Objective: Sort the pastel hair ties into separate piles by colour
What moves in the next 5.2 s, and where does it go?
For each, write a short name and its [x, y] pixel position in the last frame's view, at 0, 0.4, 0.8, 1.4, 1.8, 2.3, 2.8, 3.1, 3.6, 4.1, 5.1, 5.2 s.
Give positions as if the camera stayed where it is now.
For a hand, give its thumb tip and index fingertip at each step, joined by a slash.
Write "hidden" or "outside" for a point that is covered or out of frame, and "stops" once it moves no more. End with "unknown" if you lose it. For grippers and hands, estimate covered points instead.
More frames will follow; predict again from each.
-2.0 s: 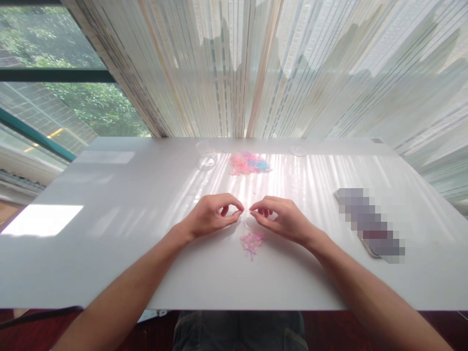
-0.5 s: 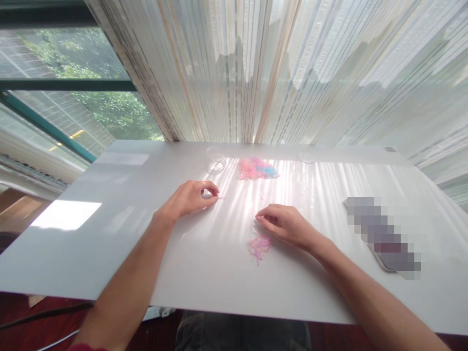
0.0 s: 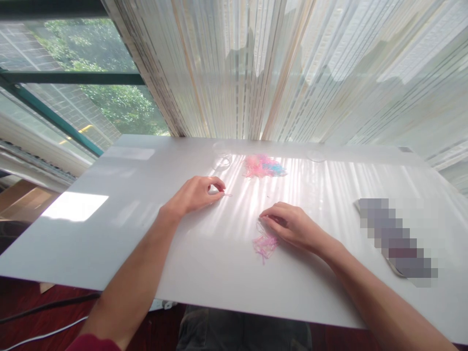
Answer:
light pink hair tie: hidden [264, 218] [263, 218] [261, 219] [262, 213] [262, 212] [261, 210] [260, 210] [225, 197] [226, 197] [229, 196] [229, 198]
left hand: [221, 193]/[222, 194] [255, 228]/[262, 223] [257, 222]/[259, 222] [258, 221]/[257, 221] [258, 216]/[260, 213] [258, 214]/[259, 215] [257, 212]/[258, 213] [256, 213]/[257, 213] [221, 197]/[220, 198] [223, 197]/[221, 199] [224, 199]/[226, 196] [224, 200]/[228, 198]
right hand: [265, 220]/[262, 224] [275, 217]/[266, 218] [272, 218]/[266, 220] [266, 225]/[267, 225] [269, 216]/[268, 220] [271, 214]/[267, 218] stops

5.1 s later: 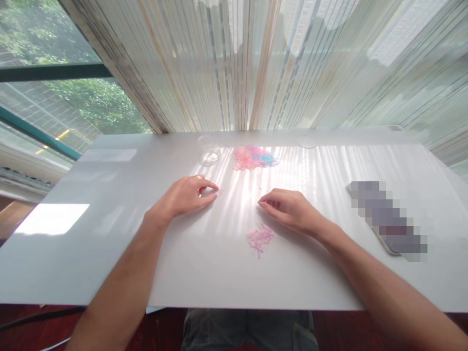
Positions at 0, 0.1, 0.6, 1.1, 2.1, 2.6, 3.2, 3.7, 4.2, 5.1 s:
pink hair tie: [217, 191] [217, 191] [217, 191] [217, 191] [217, 191] [218, 191] [224, 184] [224, 186] [224, 191] [220, 192]
purple hair tie: [258, 203] [258, 203] [258, 203] [258, 203] [233, 193] [235, 192] [237, 186] [234, 186] [236, 192] [237, 194]
left hand: [214, 195]/[217, 192] [213, 196]/[218, 194] [208, 196]/[208, 198] [219, 196]/[221, 198] [181, 185]/[185, 180] [216, 192]/[217, 193] [218, 188]/[219, 189] [218, 188]/[219, 189] [217, 193]/[219, 194] [213, 191]/[213, 190]
right hand: [264, 205]/[262, 210] [264, 205]/[262, 210] [264, 205]/[262, 211] [264, 206]/[262, 210] [242, 194]/[238, 192] [242, 192]/[240, 194] [244, 187]/[241, 190] [247, 188]/[240, 190] [244, 193]/[240, 194] [244, 194]/[241, 197]

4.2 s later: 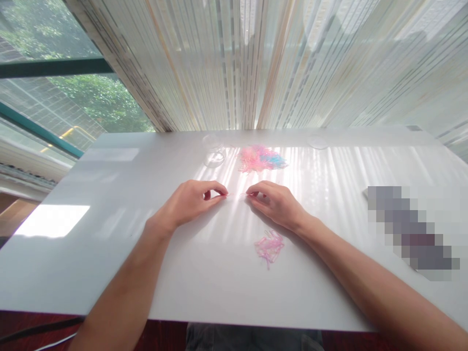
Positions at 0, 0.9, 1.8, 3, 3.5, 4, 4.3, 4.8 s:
left hand: [223, 197]/[224, 198] [219, 195]/[218, 193] [207, 195]/[202, 196] [224, 196]/[224, 198] [224, 195]/[222, 198] [224, 195]/[224, 197] [224, 195]/[222, 198] [225, 195]/[228, 196]

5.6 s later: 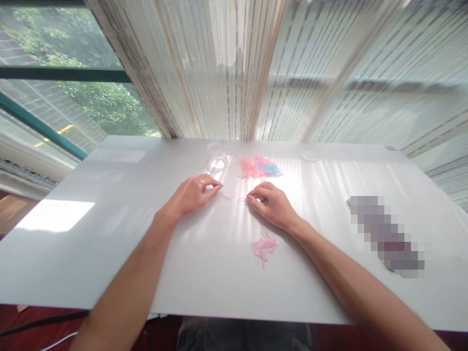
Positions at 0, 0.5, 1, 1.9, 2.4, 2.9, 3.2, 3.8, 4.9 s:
left hand: [220, 188]/[221, 190] [227, 198]/[229, 201] [227, 198]/[229, 201] [221, 190]/[224, 191] [203, 203]/[201, 200] [206, 198]/[205, 201] [206, 197]/[204, 198] [265, 134]/[263, 141] [251, 242]/[255, 235]
right hand: [250, 198]/[247, 201] [249, 198]/[247, 201] [249, 198]/[247, 201] [251, 197]/[248, 200] [254, 190]/[253, 194] [262, 186]/[259, 191] [262, 186]/[260, 190] [276, 181]/[272, 185] [268, 239]/[264, 243]

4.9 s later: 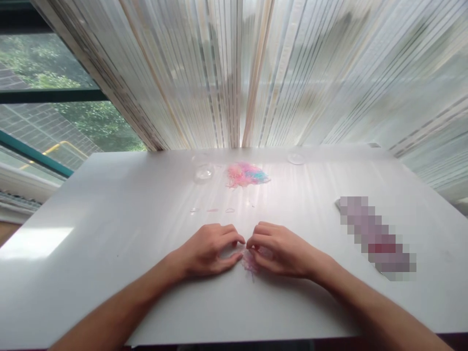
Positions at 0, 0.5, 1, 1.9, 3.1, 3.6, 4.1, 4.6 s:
purple hair tie: [246, 248] [244, 245] [244, 237] [226, 210] [231, 211] stops
left hand: [239, 255]/[243, 248] [235, 245]/[239, 246] [237, 239]/[239, 240] [219, 209]/[221, 209] [226, 210]/[226, 209] [238, 249]/[239, 248] [237, 237]/[238, 238] [239, 235]/[238, 235]
right hand: [255, 252]/[252, 255] [250, 253]/[246, 248] [254, 237]/[252, 240] [255, 231]/[249, 230] [258, 225]/[254, 227] [257, 236]/[252, 238] [250, 241]/[248, 241] [249, 235]/[248, 238]

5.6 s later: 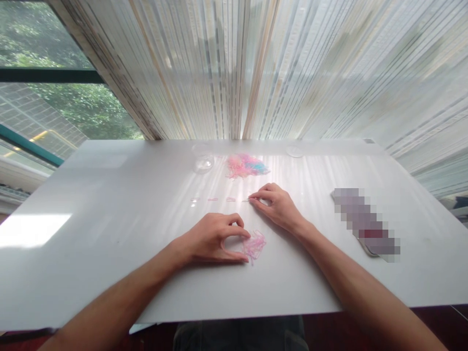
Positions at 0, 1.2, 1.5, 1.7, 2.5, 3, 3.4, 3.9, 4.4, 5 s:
pink hair tie: hidden [248, 242] [248, 240] [247, 237] [248, 230] [250, 227] [251, 221] [247, 219] [244, 216] [215, 200]
left hand: [244, 261]/[247, 240] [245, 243]/[246, 244] [244, 240]/[243, 241] [243, 239]/[241, 239] [241, 232]/[242, 234] [240, 232]/[240, 234] [241, 226]/[242, 221] [239, 223]/[241, 220] [237, 217]/[239, 218] [213, 199]/[214, 200]
right hand: [251, 200]/[248, 200] [255, 199]/[253, 202] [256, 199]/[255, 201] [257, 198]/[255, 201] [254, 233]/[255, 236] [260, 225]/[260, 230] [258, 220]/[259, 226] [254, 217]/[253, 221] [252, 216]/[251, 219] [255, 214]/[250, 212]

